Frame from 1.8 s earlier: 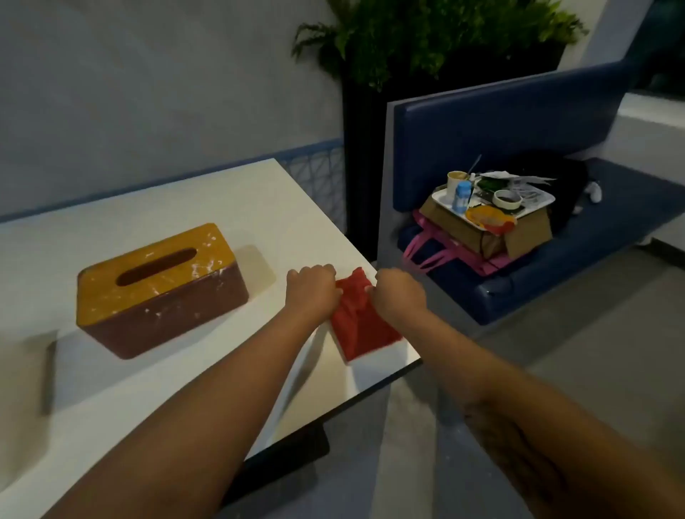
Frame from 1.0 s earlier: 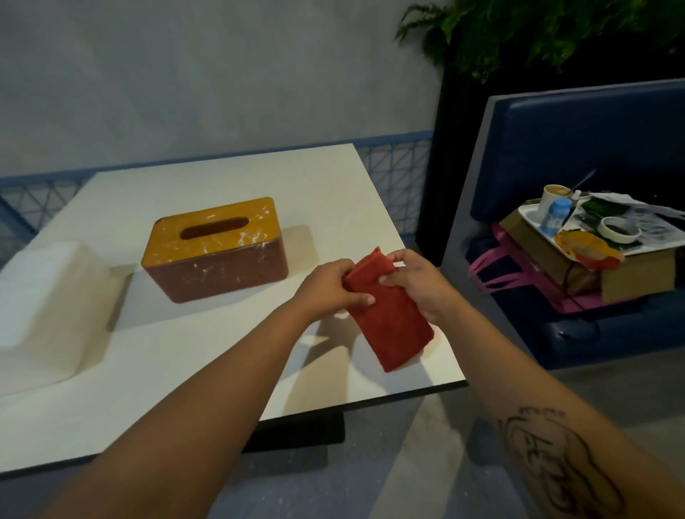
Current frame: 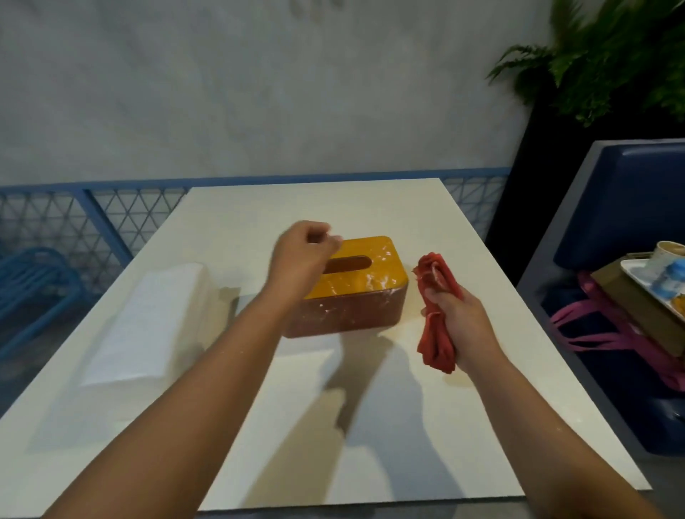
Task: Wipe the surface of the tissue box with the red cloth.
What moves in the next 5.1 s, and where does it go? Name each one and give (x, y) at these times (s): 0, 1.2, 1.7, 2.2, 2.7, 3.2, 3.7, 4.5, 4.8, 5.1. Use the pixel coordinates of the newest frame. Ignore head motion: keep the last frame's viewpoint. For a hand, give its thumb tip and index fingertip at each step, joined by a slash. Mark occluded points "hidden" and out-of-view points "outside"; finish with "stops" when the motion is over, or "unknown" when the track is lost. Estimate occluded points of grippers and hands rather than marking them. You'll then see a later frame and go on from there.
red cloth: (437, 316) (354, 288) (348, 291) (363, 287) (366, 255) (358, 240) (349, 238) (314, 257) (349, 242) (315, 258)
brown tissue box base: (347, 310) (331, 314) (329, 316) (333, 316) (335, 314) (337, 314) (335, 315) (333, 312) (336, 313) (339, 313)
yellow slotted tissue box lid: (348, 265) (336, 270) (336, 271) (338, 271) (337, 271) (335, 272) (331, 272) (326, 276) (331, 272) (326, 279)
left hand: (340, 235)/(331, 224) (305, 264)/(282, 265) (305, 263)/(283, 264) (305, 262)/(282, 263) (305, 263)/(281, 263) (305, 265)/(282, 262) (305, 265)/(281, 263) (305, 265)/(284, 265) (305, 264)/(281, 262) (304, 265)/(286, 263)
right hand: (427, 290)/(420, 287) (362, 300)/(356, 282) (358, 303)/(354, 284) (372, 301)/(370, 281) (369, 256)/(367, 241) (364, 239)/(368, 233) (358, 241)/(365, 237) (321, 255)/(313, 240) (364, 242)/(362, 238) (321, 255)/(308, 242)

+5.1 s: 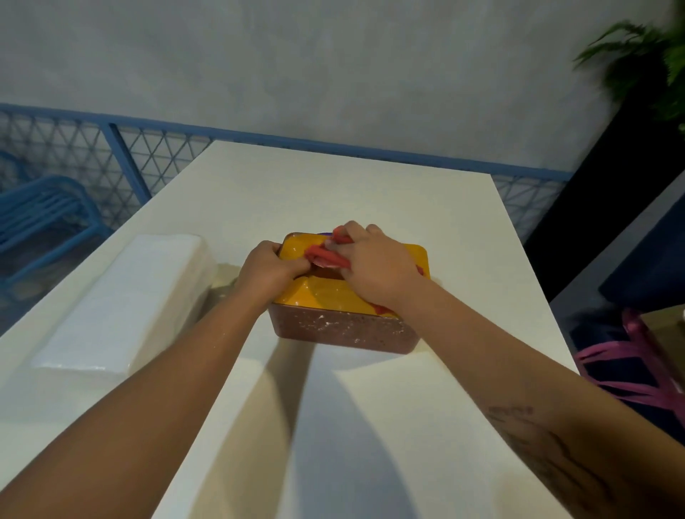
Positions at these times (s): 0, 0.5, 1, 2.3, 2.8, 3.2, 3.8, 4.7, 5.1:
red cloth: (330, 255) (313, 252) (297, 249) (293, 241) (327, 251) (200, 260) (166, 275) (189, 281) (179, 254)
brown tissue box base: (345, 327) (347, 329) (350, 328) (342, 328) (343, 327) (320, 325) (328, 322) (350, 325) (331, 332)
yellow slotted tissue box lid: (338, 278) (342, 285) (348, 286) (341, 274) (355, 273) (361, 265) (360, 269) (362, 270) (345, 286)
left hand: (315, 261)/(295, 253) (309, 264)/(295, 263) (316, 264)/(304, 259) (323, 268)/(305, 237) (327, 260)/(317, 238) (327, 261)/(314, 241) (324, 262)/(317, 244) (315, 273)/(309, 252) (322, 260)/(324, 227)
right hand: (337, 254)/(324, 234) (308, 248)/(291, 236) (304, 246)/(282, 236) (349, 247)/(341, 227) (423, 275)/(421, 257) (328, 278)/(340, 262) (282, 285)/(291, 259) (268, 288)/(279, 295) (347, 252)/(352, 247)

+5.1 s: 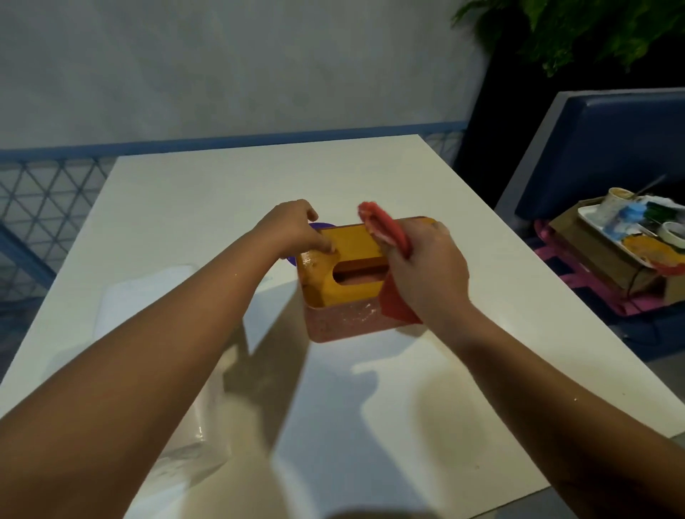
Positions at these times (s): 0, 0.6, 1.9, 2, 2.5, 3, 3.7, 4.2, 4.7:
red cloth: (391, 251) (485, 248) (503, 300) stops
brown tissue box base: (364, 316) (383, 311) (380, 312) (382, 312) (385, 312) (381, 313) (384, 311) stops
yellow slotted tissue box lid: (362, 268) (372, 265) (367, 260) (371, 250) (378, 250) (372, 255) (375, 251) (380, 250) (372, 252)
left hand: (335, 249)/(317, 217) (335, 248)/(312, 216) (277, 238)/(287, 233) (278, 238)/(286, 234) (278, 239)/(286, 230) (280, 239)/(287, 230) (281, 241)/(288, 233) (280, 241)/(287, 232) (284, 235)/(287, 234)
right hand: (382, 228)/(378, 223) (478, 210)/(482, 220) (379, 241)/(366, 204) (385, 229)/(372, 190) (387, 231)/(366, 200) (379, 238)/(359, 210) (380, 234)/(359, 207) (385, 235)/(364, 209) (375, 238)/(357, 211)

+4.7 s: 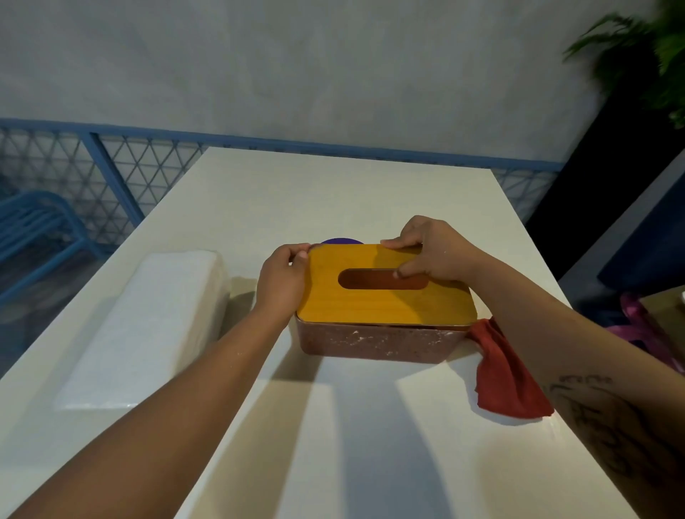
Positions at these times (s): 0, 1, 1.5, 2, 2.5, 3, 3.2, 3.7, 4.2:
red cloth: (507, 373) (485, 360) (434, 297) (304, 305) (314, 309) (408, 310) (442, 317) (459, 355) (414, 367)
brown tissue box base: (380, 341) (384, 335) (372, 337) (399, 325) (405, 335) (368, 341) (368, 340) (365, 336) (361, 330)
left hand: (300, 245)/(307, 244) (357, 271)/(323, 251) (358, 273)/(327, 255) (357, 278)/(325, 266) (354, 276)/(326, 265) (360, 277)/(330, 253) (358, 278)/(335, 250) (349, 272)/(334, 247) (357, 275)/(339, 248)
right hand: (388, 269)/(379, 237) (465, 348)/(482, 322) (440, 287)/(444, 279) (324, 334)/(325, 316) (334, 332)/(332, 304) (409, 329)/(411, 297) (443, 336)/(452, 302) (456, 336)/(452, 330) (435, 337)/(452, 331)

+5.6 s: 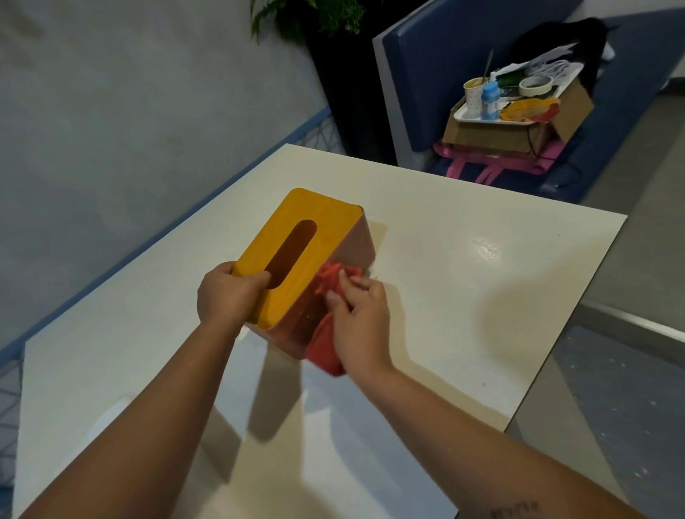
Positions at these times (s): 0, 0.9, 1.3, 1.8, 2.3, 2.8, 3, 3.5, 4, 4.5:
red cloth: (331, 316) (294, 351) (311, 330) (314, 348) (368, 270) (335, 337) (357, 269) (304, 329) (355, 257) (321, 280)
brown tissue box base: (319, 294) (331, 278) (335, 264) (325, 286) (319, 290) (319, 285) (311, 296) (332, 263) (296, 276) (291, 273)
yellow slotted tissue box lid: (293, 255) (292, 252) (293, 251) (292, 251) (290, 254) (288, 254) (290, 256) (288, 256) (273, 246) (273, 238)
left hand: (271, 270)/(249, 265) (271, 268)/(252, 271) (271, 266)/(246, 266) (269, 267)/(245, 266) (269, 268)/(244, 265) (267, 269)/(243, 268) (269, 270)/(246, 266) (268, 274)/(247, 269) (256, 272)/(248, 278) (256, 274)/(249, 279)
right hand: (333, 286)/(340, 262) (297, 332)/(300, 302) (323, 292)/(310, 298) (324, 343)/(318, 335) (376, 242)/(370, 251) (340, 298)/(331, 308) (368, 232)/(355, 238) (313, 303)/(309, 283) (361, 232)/(355, 223) (325, 274)/(321, 256)

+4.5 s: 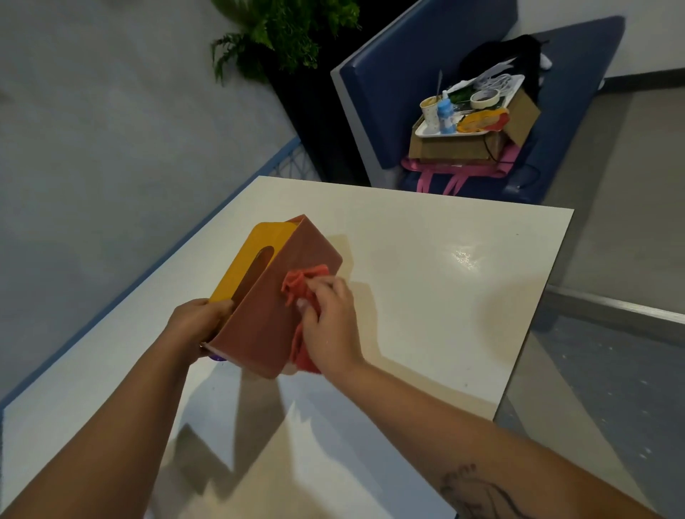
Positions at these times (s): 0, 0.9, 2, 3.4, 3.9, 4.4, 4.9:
red cloth: (302, 305) (290, 270) (306, 367) (311, 366) (354, 290) (379, 271) (405, 255)
brown tissue box base: (273, 302) (269, 305) (287, 297) (281, 297) (289, 307) (311, 326) (314, 328)
yellow slotted tissue box lid: (252, 270) (248, 265) (256, 269) (252, 267) (261, 278) (278, 294) (277, 297)
left hand: (238, 307)/(233, 312) (245, 308)/(235, 315) (243, 304)/(234, 313) (244, 303)/(234, 309) (246, 305)/(233, 305) (254, 311)/(233, 302) (252, 316)/(228, 293)
right hand: (305, 298)/(299, 281) (296, 278)/(287, 257) (270, 404)/(274, 403) (312, 327)/(305, 330) (361, 256)/(350, 260) (371, 239)/(362, 242) (372, 230)/(370, 238)

